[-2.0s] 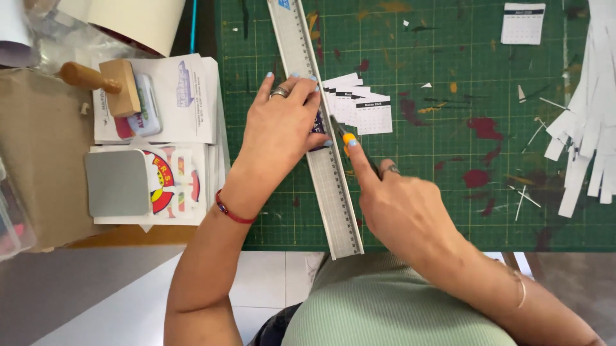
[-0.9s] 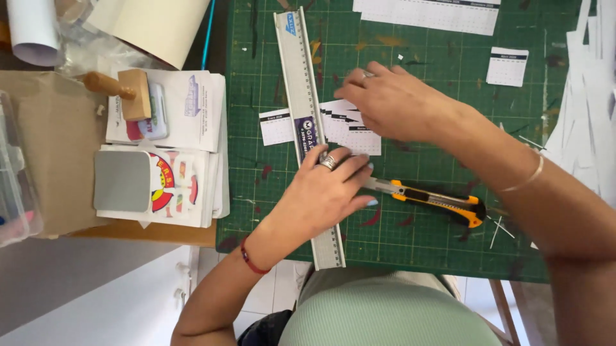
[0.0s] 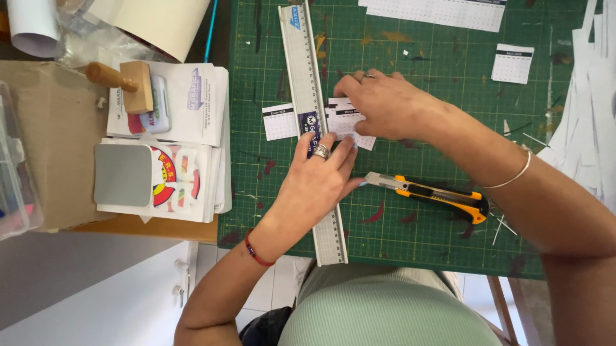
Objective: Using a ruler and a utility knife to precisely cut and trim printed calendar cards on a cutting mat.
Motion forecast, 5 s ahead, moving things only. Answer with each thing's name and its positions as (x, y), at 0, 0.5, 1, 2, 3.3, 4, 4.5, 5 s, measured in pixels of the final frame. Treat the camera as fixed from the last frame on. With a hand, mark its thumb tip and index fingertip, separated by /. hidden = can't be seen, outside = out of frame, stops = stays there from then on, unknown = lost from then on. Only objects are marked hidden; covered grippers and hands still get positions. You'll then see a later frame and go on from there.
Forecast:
bunch of March calendar cards: (348, 123) (343, 126) (341, 124) (343, 127) (385, 120) (377, 127) (384, 129) (437, 108)
left hand: (362, 181)/(353, 150) (364, 181)/(354, 152) (366, 179)/(354, 151) (368, 179)/(355, 150) (373, 134)/(374, 115) (369, 138)/(366, 122) (368, 140)/(366, 126) (431, 116)/(439, 84)
right hand: (358, 130)/(347, 96) (356, 131)/(347, 105) (355, 132)/(344, 105) (346, 137)/(337, 109) (397, 130)/(390, 103) (400, 143)/(393, 109) (414, 142)/(404, 100) (491, 96)/(466, 102)

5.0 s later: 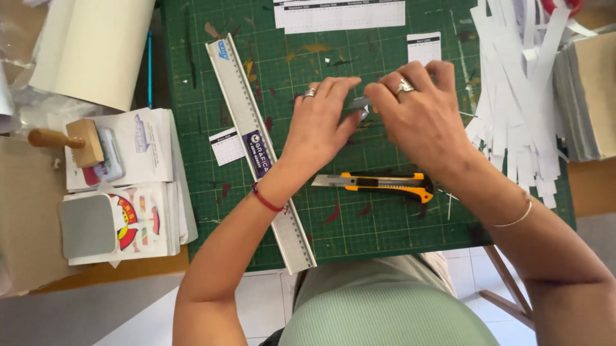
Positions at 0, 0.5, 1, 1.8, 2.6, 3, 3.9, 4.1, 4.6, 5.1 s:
metal ruler: (257, 152) (257, 152) (257, 152) (257, 152) (256, 154) (257, 153) (252, 155) (247, 163) (243, 162) (237, 163)
bunch of March calendar cards: (359, 105) (431, 49) (428, 51) hidden hidden hidden hidden hidden hidden hidden
bunch of January calendar cards: (226, 146) (226, 146) (226, 146) (224, 147) (231, 145) (234, 144) (226, 147) (221, 148) (212, 147) (212, 147)
left hand: (359, 112)/(358, 82) (330, 121)/(333, 88) (314, 138)/(318, 109) (197, 160)/(204, 148) (209, 178)/(211, 160) (210, 177)/(215, 158) (204, 178)/(217, 156) (204, 178)/(216, 156) (201, 171)/(212, 161) (201, 173)/(216, 160)
right hand: (399, 84)/(378, 94) (449, 31)/(443, 29) (439, 31)/(432, 36) (352, 125)/(373, 121) (288, 209)/(310, 209) (290, 208)/(311, 209) (281, 209)/(296, 216) (279, 218)/(293, 225) (274, 216)/(289, 219) (274, 150)/(253, 144)

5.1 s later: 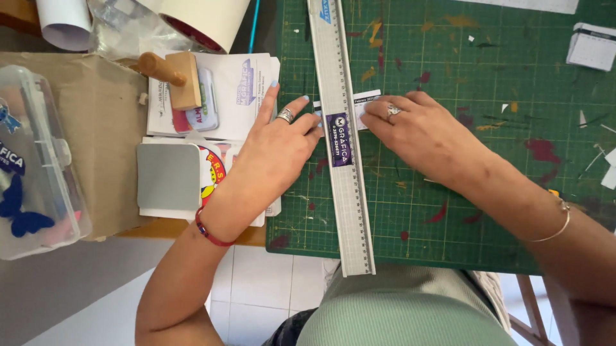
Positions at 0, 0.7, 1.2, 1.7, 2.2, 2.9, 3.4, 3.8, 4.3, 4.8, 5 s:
black and yellow utility knife: (523, 189) (523, 189) (523, 189) (523, 189) (523, 189) (523, 189) (523, 189) (523, 189) (523, 189) (523, 189) (497, 183)
left hand: (299, 141)/(316, 130) (294, 142)/(324, 132) (315, 160)/(320, 133) (317, 163)/(315, 138) (316, 165)/(315, 137) (317, 165)/(316, 135) (318, 166)/(316, 136) (318, 169)/(315, 138) (344, 164)/(336, 114) (341, 163)/(335, 114) (339, 163)/(340, 106)
right hand: (389, 132)/(365, 119) (383, 134)/(362, 118) (382, 134)/(361, 117) (382, 134)/(364, 117) (382, 134)/(364, 116) (382, 135)/(364, 115) (381, 136)/(362, 115) (383, 137)/(363, 115) (376, 132)/(364, 119) (491, 209)/(499, 162) (494, 201)/(499, 168)

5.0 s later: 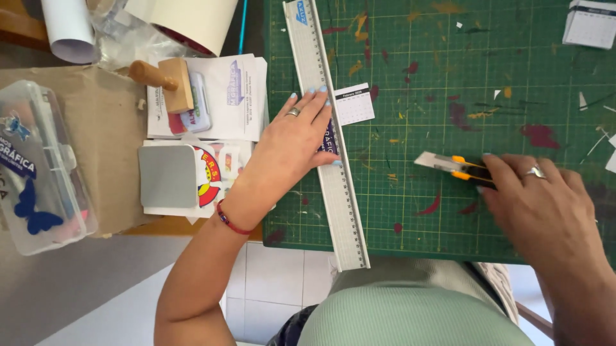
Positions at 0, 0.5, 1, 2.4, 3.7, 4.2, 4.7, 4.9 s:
black and yellow utility knife: (481, 174) (355, 132) (343, 136) (327, 132) (333, 179) (345, 149) (335, 151) (339, 159)
right hand: (489, 193)/(492, 159) (387, 139)/(382, 96) (372, 140)/(363, 97) (373, 161)/(353, 117) (379, 206)/(367, 165) (378, 160)/(370, 117) (368, 171)/(358, 127) (372, 184)/(360, 141)

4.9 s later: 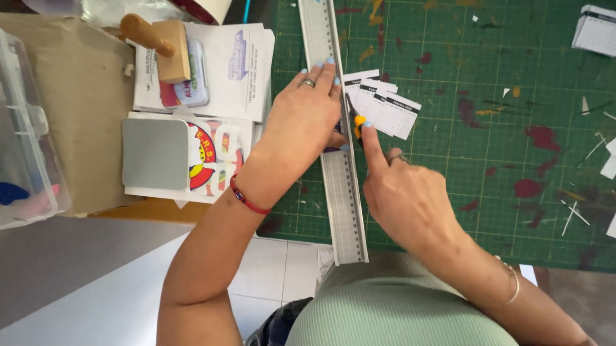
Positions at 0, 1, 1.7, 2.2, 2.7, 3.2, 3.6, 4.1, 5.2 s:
metal ruler: (333, 123) (329, 123) (327, 123) (327, 123) (327, 124) (334, 124) (334, 124) (335, 125) (307, 128)
black and yellow utility knife: (365, 137) (519, 130) (522, 134) stops
bunch of February calendar cards: (385, 106) (385, 106) (374, 106) (364, 105) (362, 110) (388, 101) (399, 104) outside hidden
left hand: (341, 143)/(334, 82) (346, 145)/(340, 95) (401, 173)/(394, 133) (392, 171)/(382, 134) (390, 168)/(379, 136) (387, 141)/(368, 99) (398, 142)/(383, 93) (356, 195)/(343, 197) (301, 261)/(310, 291)
right hand: (377, 175)/(369, 129) (526, 169)/(517, 118) (388, 78)/(359, 69) (375, 114)/(377, 79) (377, 118)/(374, 96) (407, 108)/(400, 88) (411, 112)/(417, 99) outside (345, 104)/(340, 71)

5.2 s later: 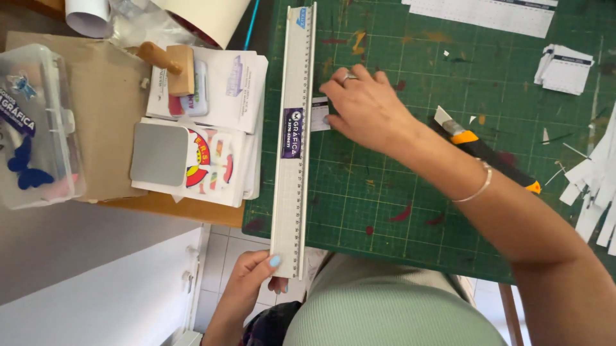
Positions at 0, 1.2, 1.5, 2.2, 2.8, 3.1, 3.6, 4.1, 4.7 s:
metal ruler: (294, 137) (281, 141) (291, 144) (347, 127) stops
bunch of January calendar cards: (321, 113) (323, 110) (513, 50) (578, 68) hidden hidden hidden hidden hidden
stack of small calendar cards: (564, 69) (564, 69) (566, 69) (571, 68) (557, 71) (552, 70) (551, 65) (541, 61) (536, 58)
left hand: (278, 256)/(284, 284) (253, 259)/(267, 277) (285, 255)/(290, 266) (442, 213)/(427, 198) (541, 146)/(544, 111) (538, 143)/(547, 110) (544, 78)/(560, 25) (520, 72)/(524, 62) (517, 76)/(528, 51)
right hand: (327, 118)/(325, 89) (336, 114)/(329, 106) (528, 61)/(524, 45) (581, 80)/(609, 30) (550, 84)/(573, 50) (543, 84)/(567, 48) (550, 80)/(550, 53) (581, 82)/(587, 53) (565, 72)/(571, 36)

